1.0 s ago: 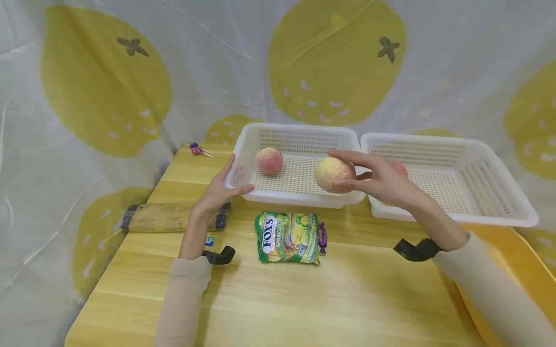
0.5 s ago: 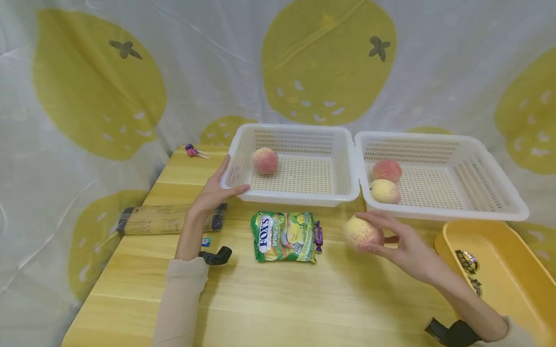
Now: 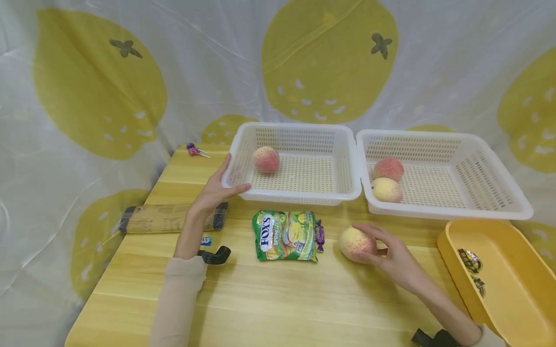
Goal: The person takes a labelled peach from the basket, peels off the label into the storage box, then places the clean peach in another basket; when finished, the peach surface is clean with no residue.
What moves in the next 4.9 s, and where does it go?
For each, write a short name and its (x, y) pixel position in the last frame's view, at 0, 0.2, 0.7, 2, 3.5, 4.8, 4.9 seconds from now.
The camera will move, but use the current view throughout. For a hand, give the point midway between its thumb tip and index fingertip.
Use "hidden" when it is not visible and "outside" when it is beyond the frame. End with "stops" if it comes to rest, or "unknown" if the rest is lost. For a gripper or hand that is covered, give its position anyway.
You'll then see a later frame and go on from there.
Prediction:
black and gold sticker label: hidden hidden hidden (365, 235) (361, 247) stops
left hand: (231, 169) (229, 168) (309, 209) (355, 235) (355, 245) stops
right hand: (350, 240) (351, 240) (350, 237) (353, 241) (362, 239) (366, 246) (365, 244)

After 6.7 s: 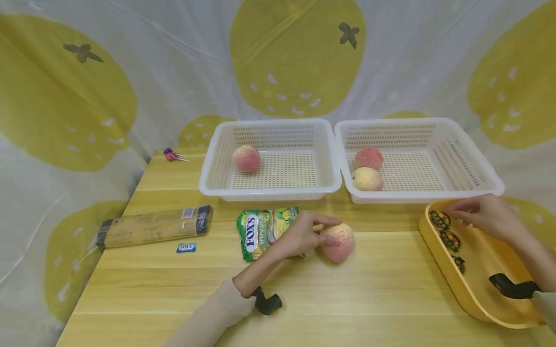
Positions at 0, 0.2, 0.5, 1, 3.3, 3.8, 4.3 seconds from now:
large pink and yellow peach: (336, 242) (336, 242) (336, 243) (338, 241) (418, 169) stops
left hand: (333, 233) (334, 233) (334, 233) (335, 232) (374, 179) (228, 160) (213, 169)
right hand: (445, 214) (444, 216) (451, 216) (493, 155) unknown

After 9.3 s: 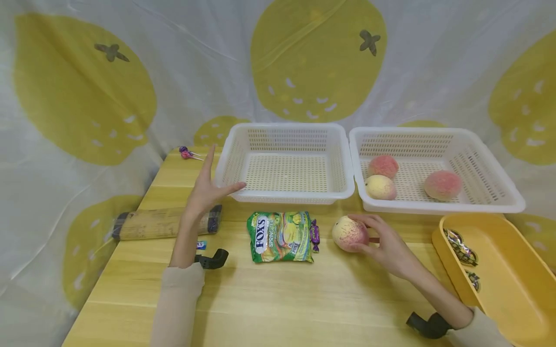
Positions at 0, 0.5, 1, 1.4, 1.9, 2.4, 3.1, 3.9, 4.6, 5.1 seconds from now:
pink and yellow peach: (349, 233) (351, 235) (345, 238) (347, 240) (345, 242) stops
black and gold sticker label: hidden hidden hidden hidden (356, 237) (355, 243) (356, 241) (495, 241) (492, 257) (490, 267)
left hand: (225, 163) (344, 231) (340, 231) (346, 231) (345, 236) (342, 239) stops
right hand: (347, 232) (348, 230) (348, 230) (346, 233) (351, 236) (355, 236) (361, 238) (497, 233) unknown

